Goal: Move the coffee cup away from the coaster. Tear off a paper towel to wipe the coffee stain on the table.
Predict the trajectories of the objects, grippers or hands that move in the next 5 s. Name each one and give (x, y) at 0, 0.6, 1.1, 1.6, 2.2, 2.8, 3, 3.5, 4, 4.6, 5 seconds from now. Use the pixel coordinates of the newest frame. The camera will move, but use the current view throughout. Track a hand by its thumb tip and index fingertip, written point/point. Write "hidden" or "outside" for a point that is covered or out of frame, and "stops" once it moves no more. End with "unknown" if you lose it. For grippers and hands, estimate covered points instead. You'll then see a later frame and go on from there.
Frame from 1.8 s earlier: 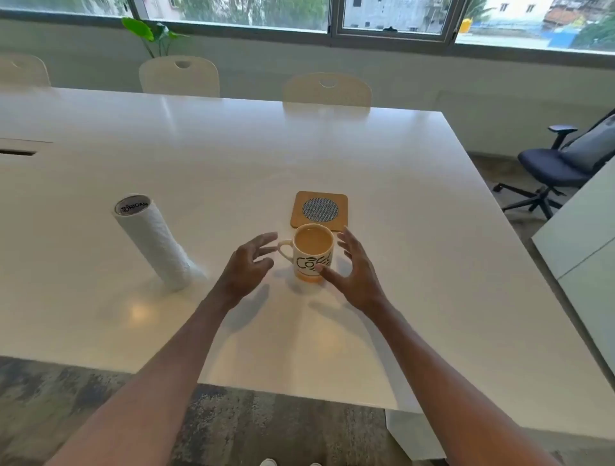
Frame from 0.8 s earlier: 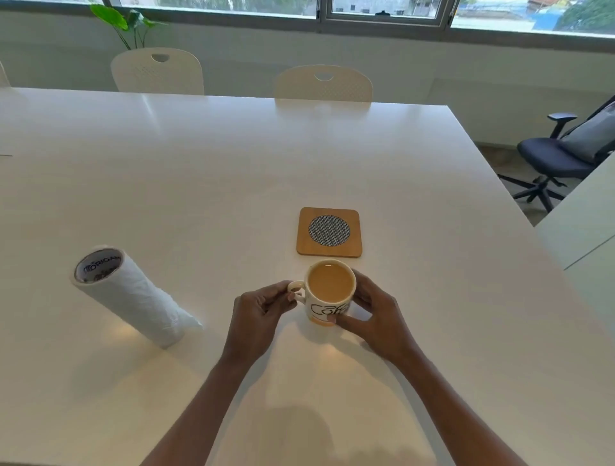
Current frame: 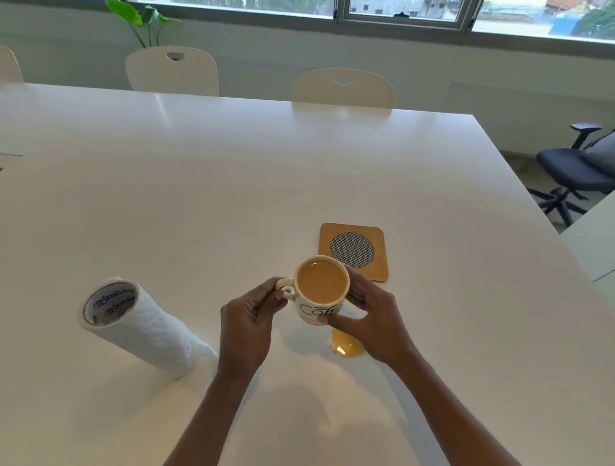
cream coffee mug with orange base: (320, 289) (283, 266) (278, 261) stops
white paper towel roll: (144, 329) (144, 329) (144, 329) (144, 329) (144, 329) (138, 322) (141, 332) (103, 351) (96, 365) (89, 350) (93, 346)
white paper towel sheet: hidden hidden hidden hidden hidden hidden hidden (162, 336) (183, 342) (184, 357) (188, 376)
left hand: (281, 292)/(287, 276) (251, 270)/(254, 254) (246, 265)/(250, 249) (239, 268)/(233, 248) (231, 307)/(224, 275) (127, 322)/(109, 303) (120, 322)/(95, 314) (92, 348)/(86, 331) (87, 339)/(59, 344) (89, 305)/(59, 314) (88, 307)/(61, 318)
right hand: (323, 315)/(336, 261) (288, 290)/(301, 245) (285, 288)/(295, 241) (284, 291)/(303, 237) (229, 294)/(237, 240) (146, 327)/(124, 279) (145, 333)/(133, 287) (166, 300)/(165, 301) (206, 283)/(195, 289) (200, 322)/(208, 326) (204, 346)/(226, 365)

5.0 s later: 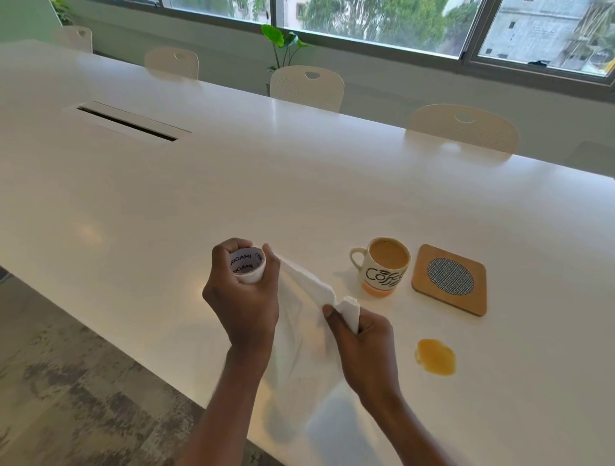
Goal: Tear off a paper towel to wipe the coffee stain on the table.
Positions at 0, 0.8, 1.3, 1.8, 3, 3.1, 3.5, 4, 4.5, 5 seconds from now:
white paper towel roll: (250, 277) (244, 280) (245, 280) (254, 284) (255, 292) stops
white paper towel sheet: (306, 327) (330, 356) (379, 357) (410, 361) (454, 380) (453, 378) (459, 377) (456, 356) (464, 377) (497, 317)
left hand: (265, 244)/(248, 246) (261, 246)/(243, 249) (266, 244)/(240, 249) (280, 265)/(226, 234) (415, 361)/(411, 364) (419, 353)/(409, 354) (446, 368)/(438, 344) (435, 342)/(434, 326) (405, 277)/(436, 332) (465, 306)/(474, 302)
right hand: (327, 306)/(333, 331) (374, 342)/(367, 365) (431, 351)/(435, 393) (465, 351)/(474, 394) (516, 367)/(488, 348) (514, 385)/(488, 356) (500, 373)/(497, 368) (498, 372)/(493, 357) (511, 374)/(504, 359) (519, 332)/(523, 324)

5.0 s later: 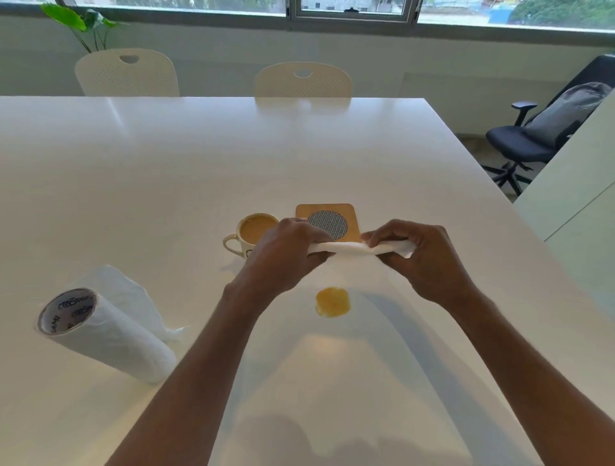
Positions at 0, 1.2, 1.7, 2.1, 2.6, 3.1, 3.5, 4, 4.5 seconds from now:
white paper towel sheet: (356, 249) (328, 286) (320, 307) (313, 321) (315, 330) (351, 291) (375, 264) (359, 311) (319, 310)
left hand: (330, 251)/(336, 243) (312, 296)/(321, 272) (309, 315)/(309, 286) (302, 328)/(298, 298) (297, 336)/(302, 308) (307, 289)/(312, 273) (276, 285)/(288, 272) (262, 305)/(252, 279) (256, 306)/(253, 285)
right hand: (375, 253)/(373, 246) (346, 302)/(330, 278) (334, 319)/(318, 291) (320, 333)/(309, 305) (310, 346)/(300, 309) (351, 303)/(345, 289) (390, 275)/(376, 250) (361, 327)/(361, 289) (307, 329)/(302, 293)

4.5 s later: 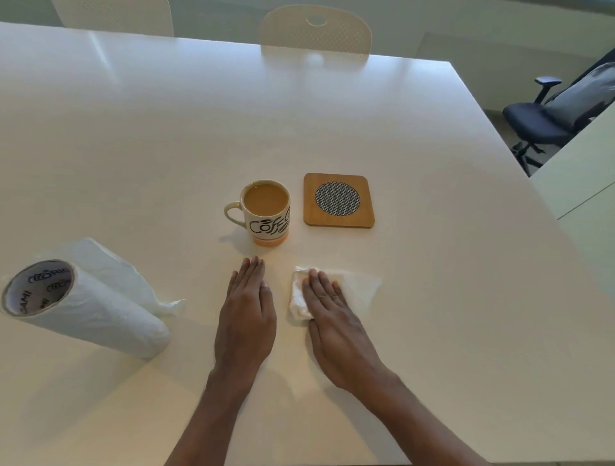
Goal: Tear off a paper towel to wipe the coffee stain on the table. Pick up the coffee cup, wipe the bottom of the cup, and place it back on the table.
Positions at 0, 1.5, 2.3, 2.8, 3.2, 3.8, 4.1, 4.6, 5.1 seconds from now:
cream coffee mug with orange base: (266, 213) (266, 213) (266, 213) (266, 213) (266, 213) (266, 212) (266, 212) (267, 210) (243, 188)
white paper towel sheet: (327, 291) (368, 313) (323, 274) (316, 260) (330, 252) (336, 219) (334, 213) (338, 211) (297, 240)
left hand: (258, 283)/(256, 259) (256, 285)/(257, 261) (316, 262)/(317, 241) (298, 254)/(301, 235) (324, 260)/(318, 232) (227, 195)/(237, 208) (232, 197)/(239, 217) (233, 195)/(231, 219) (204, 180)/(212, 201)
right hand: (312, 311)/(309, 272) (374, 320)/(373, 308) (334, 267)/(323, 251) (329, 264)/(327, 260) (326, 266)/(314, 233) (338, 229)/(345, 215) (335, 223)/(349, 190) (337, 221)/(344, 206) (315, 266)/(301, 225)

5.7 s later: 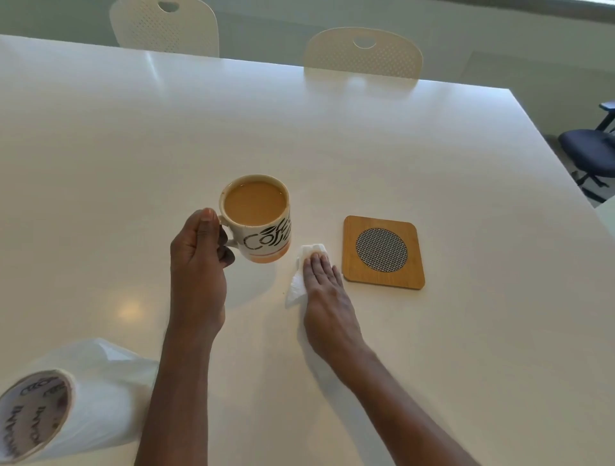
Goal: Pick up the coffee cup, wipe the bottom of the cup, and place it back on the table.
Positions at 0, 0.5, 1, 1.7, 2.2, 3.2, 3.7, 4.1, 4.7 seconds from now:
cream coffee mug with orange base: (258, 217) (249, 218) (259, 226) (320, 251) (349, 259) (329, 248) (325, 252) (326, 259) (323, 268)
white paper towel sheet: (304, 271) (282, 285) (302, 326) (360, 296) (382, 300) (314, 303) (335, 312) (379, 305) (398, 252)
left hand: (207, 211)/(224, 237) (198, 212)/(217, 238) (207, 219)/(223, 245) (260, 230)/(263, 266) (292, 238)/(297, 271) (269, 226)/(282, 266) (271, 233)/(276, 266) (275, 242)/(279, 274) (278, 252)/(284, 284)
right hand: (319, 287)/(315, 247) (314, 288)/(273, 279) (318, 317)/(296, 320) (364, 299)/(362, 285) (368, 302)/(370, 276) (319, 294)/(301, 270) (350, 323)/(324, 302) (396, 309)/(371, 293) (412, 264)/(389, 242)

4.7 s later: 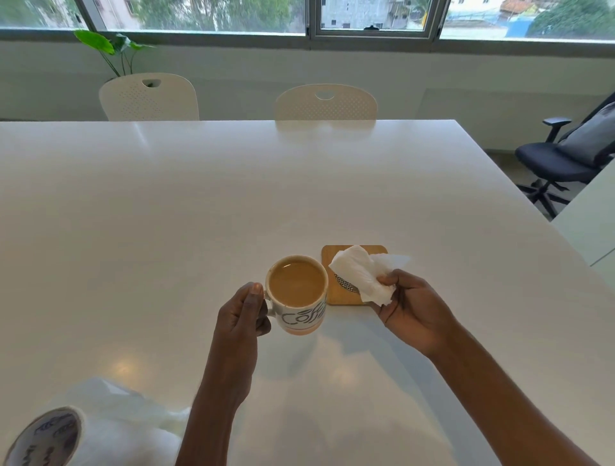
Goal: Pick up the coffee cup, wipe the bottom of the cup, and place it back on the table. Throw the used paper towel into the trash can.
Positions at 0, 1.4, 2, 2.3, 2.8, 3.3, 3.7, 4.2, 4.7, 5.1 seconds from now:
cream coffee mug with orange base: (298, 294) (285, 305) (284, 306) (284, 306) (284, 306) hidden hidden hidden hidden hidden
white paper towel sheet: (365, 273) (381, 317) (363, 350) (357, 368) (548, 436) outside outside outside outside outside
left hand: (257, 284)/(265, 313) (250, 297)/(248, 321) (230, 305)/(232, 293) (265, 336)/(250, 302) (485, 396)/(472, 336) outside outside outside outside outside
right hand: (377, 281)/(358, 265) (400, 327)/(389, 307) (373, 349)/(377, 328) (375, 363)/(382, 344) (539, 430)/(563, 407) outside outside outside outside outside

